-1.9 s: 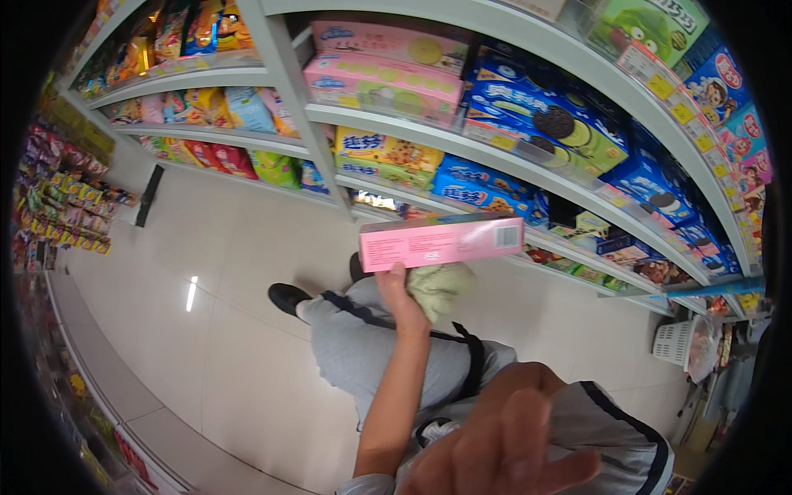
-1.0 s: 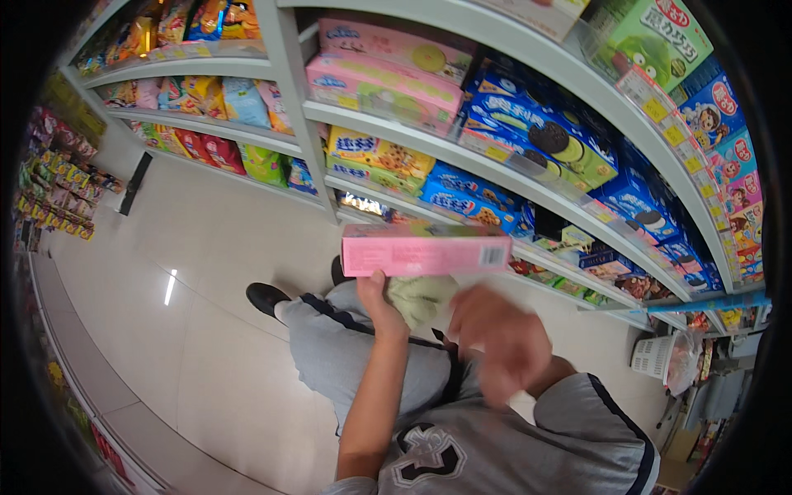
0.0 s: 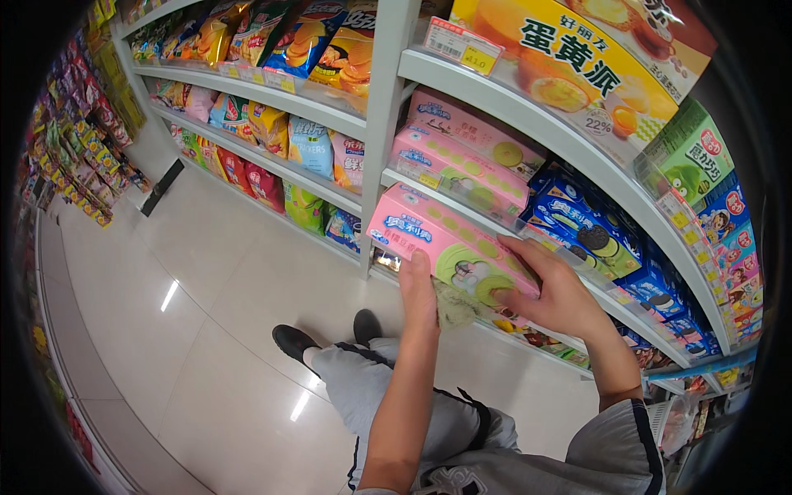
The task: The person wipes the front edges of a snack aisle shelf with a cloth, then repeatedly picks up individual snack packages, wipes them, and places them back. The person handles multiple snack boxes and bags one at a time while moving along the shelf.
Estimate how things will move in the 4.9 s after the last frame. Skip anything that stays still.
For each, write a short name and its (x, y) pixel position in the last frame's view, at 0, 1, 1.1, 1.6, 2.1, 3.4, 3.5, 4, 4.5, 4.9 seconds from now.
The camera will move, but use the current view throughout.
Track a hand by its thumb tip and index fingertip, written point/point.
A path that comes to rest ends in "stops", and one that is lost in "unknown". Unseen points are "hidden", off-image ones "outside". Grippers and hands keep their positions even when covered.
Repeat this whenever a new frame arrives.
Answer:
pink Oreo box: (453, 250) (463, 149) stops
light green cloth: (454, 306) (477, 305) (475, 303) (428, 286) (445, 323) (453, 330) (453, 330) (460, 316) (454, 326) (454, 323)
left hand: (422, 249)/(425, 233) (466, 250)/(446, 223) (460, 249)/(443, 225) (383, 267)/(413, 257) (418, 294)/(441, 288) (429, 299)/(444, 296) (431, 298)/(446, 296) (439, 301)/(453, 302) (426, 298)/(434, 295) (424, 299)/(430, 300)
right hand: (507, 298)/(509, 241) (509, 182)/(516, 137) (513, 195)/(524, 144) (552, 322)/(527, 317) (596, 346)/(586, 360) (596, 352)/(574, 355) (590, 347)/(575, 360) (500, 413)/(518, 405) outside outside

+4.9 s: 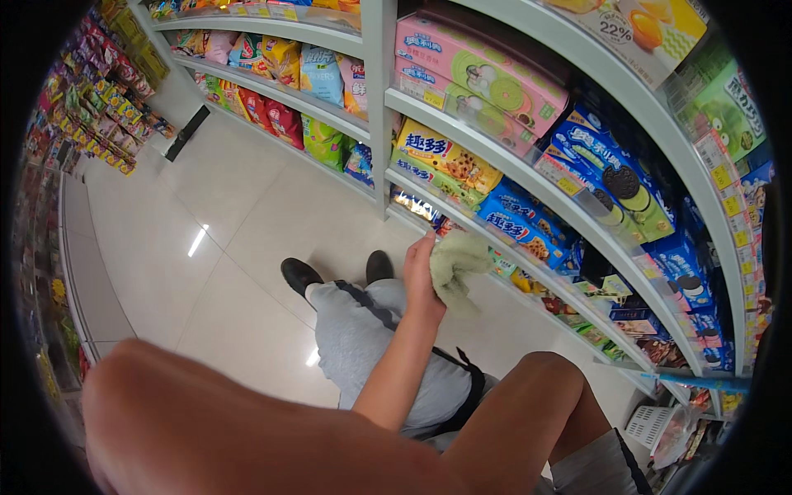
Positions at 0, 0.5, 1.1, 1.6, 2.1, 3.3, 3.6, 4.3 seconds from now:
light green cloth: (459, 266) (456, 265) (464, 209) (497, 221) (511, 230) (509, 225) (498, 219) (556, 271)
left hand: (428, 236)/(436, 238) (425, 234)/(433, 238) (431, 149)/(447, 143) (485, 162)/(473, 138) (514, 175)/(490, 137) (512, 176)/(477, 129) (468, 173)/(472, 150) (553, 253)/(559, 248)
right hand: outside outside (466, 207)/(451, 162) (486, 89)/(495, 40) (457, 65)/(462, 8) (473, 79)/(470, 17) (470, 110)/(481, 49) (591, 225)/(616, 198)

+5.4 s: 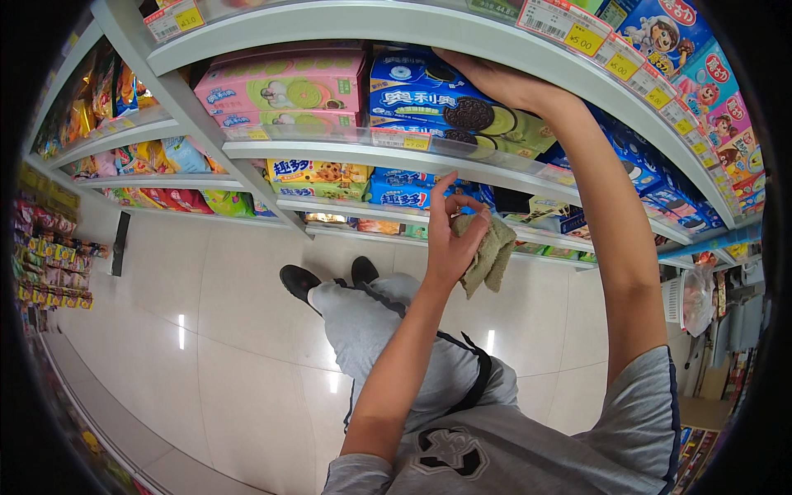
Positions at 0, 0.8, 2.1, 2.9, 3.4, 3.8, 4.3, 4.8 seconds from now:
light green cloth: (486, 250) (481, 250) (569, 211) (557, 215) (577, 295) (523, 341) (493, 339) (490, 335)
blue and pink Oreo box: (625, 155) (625, 155) (609, 159) (608, 158) stops
left hand: (483, 215)/(459, 176) (478, 216)/(446, 175) (578, 173)/(588, 130) (567, 174)/(582, 127) (568, 264)/(589, 193) (504, 319)/(523, 259) (479, 314)/(477, 257) (486, 308)/(467, 243)
right hand: (440, 59)/(441, 20) (447, 119)/(461, 60) (614, 191)/(642, 168) (652, 183)/(666, 170) (694, 211)/(693, 213) (693, 193)/(695, 199) (693, 187)/(710, 196) (692, 197)/(712, 203)

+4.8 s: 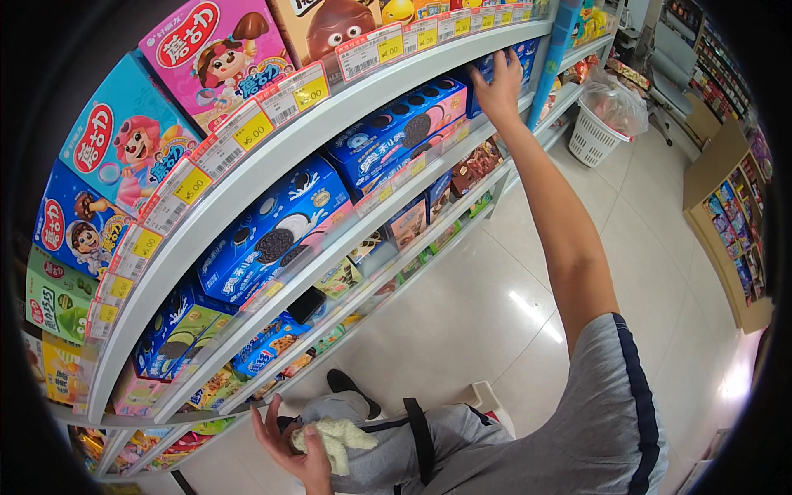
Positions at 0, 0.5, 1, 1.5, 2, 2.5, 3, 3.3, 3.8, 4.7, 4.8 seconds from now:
light green cloth: (334, 442) (338, 443) (342, 442) (359, 436) (348, 379) (326, 378) (293, 402) (293, 419) (262, 428) (300, 432) (288, 437)
left hand: (310, 429)/(252, 407) (316, 432)/(257, 410) (320, 431)/(263, 410) (340, 420)/(289, 398) (316, 385)/(324, 364) (305, 389)/(297, 369) (264, 418)/(254, 411) (259, 423)/(268, 412) (250, 444)/(249, 430) unknown
right hand: (468, 69)/(494, 43) (488, 81)/(483, 52) (487, 77)/(484, 53) (489, 66)/(490, 44) (493, 69)/(500, 47) (333, 382)/(318, 361) (276, 364)/(289, 369) (291, 425)/(291, 420) (275, 401)/(277, 398) (271, 421)/(274, 414) (260, 429)/(262, 419)

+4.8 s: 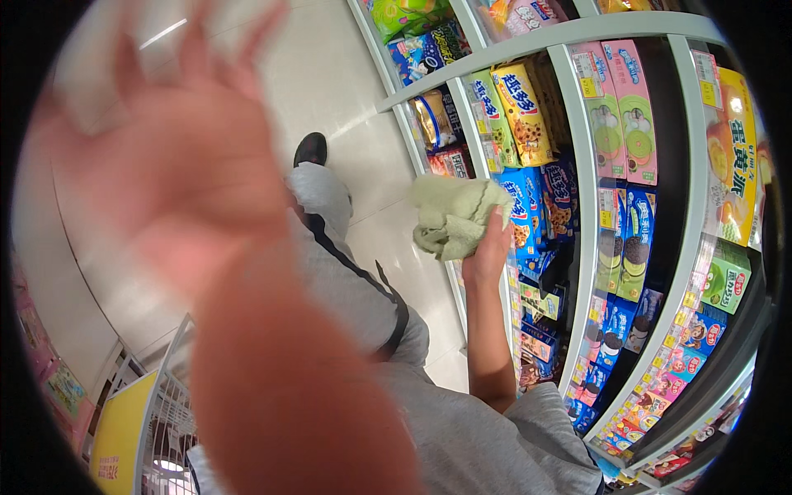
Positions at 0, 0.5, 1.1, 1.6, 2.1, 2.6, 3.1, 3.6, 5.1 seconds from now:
light green cloth: (455, 215) (434, 158) (462, 166) (458, 157) (436, 161) (451, 202) (437, 119) (416, 127) (419, 126)
yellow Chips Ahoy cookie pack: (522, 114) (521, 111) (521, 134) (473, 134) (468, 157) (470, 170) (472, 208) (465, 205) (608, 244)
left hand: (102, 227)/outside (455, 166)/(465, 164) (480, 186)/(484, 178) (478, 157)/(459, 140) (458, 173)/(445, 147) (473, 176)/(481, 176) (438, 128)/(464, 124) (417, 122)/(447, 118) (410, 97)/(435, 96)
right hand: (497, 207)/(487, 193) (532, 148)/(554, 139) (526, 174)/(543, 172) (493, 270)/(509, 252) (479, 246)/(498, 215) (480, 240)/(484, 227) (485, 277)/(509, 250) (480, 271)/(499, 243) (564, 319)/(619, 301)

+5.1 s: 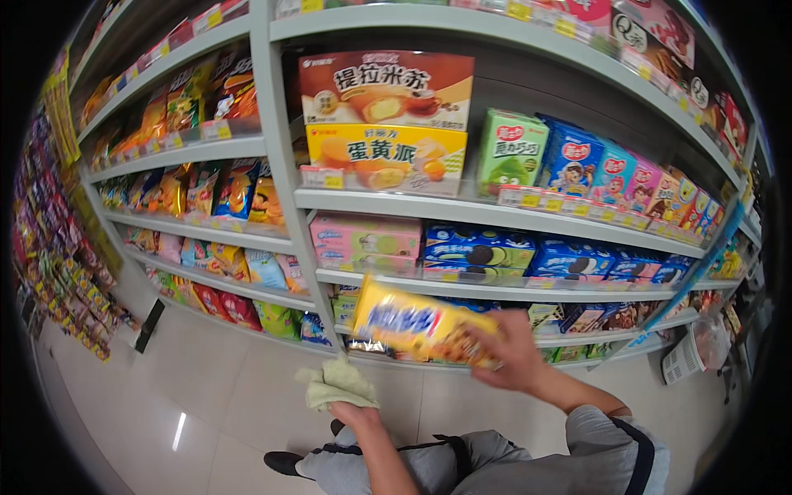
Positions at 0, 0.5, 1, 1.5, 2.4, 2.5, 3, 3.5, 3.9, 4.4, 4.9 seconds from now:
light green cloth: (337, 386) (362, 376) (360, 376) (376, 381) (370, 362) (375, 363) (357, 370) (386, 372) (403, 379) (400, 378) (395, 382)
yellow Chips Ahoy cookie pack: (424, 327) (594, 116) hidden hidden (606, 134) stops
yellow Chips Ahoy cookie pack: (366, 294) (366, 294) (366, 294) (366, 294) (376, 287) (386, 299) (394, 383) (400, 365) (435, 320) (453, 285) (439, 294)
left hand: (317, 383)/(325, 367) (343, 378)/(354, 361) (338, 378)/(352, 357) (369, 374)/(365, 365) (382, 345)/(383, 342) (389, 342)/(390, 338) (366, 361)/(356, 365) (399, 358)/(396, 352) (413, 358)/(416, 356) (408, 356)/(409, 355) (410, 361)/(405, 360)
right hand: (480, 365)/(473, 326) (619, 136)/(625, 119) unknown

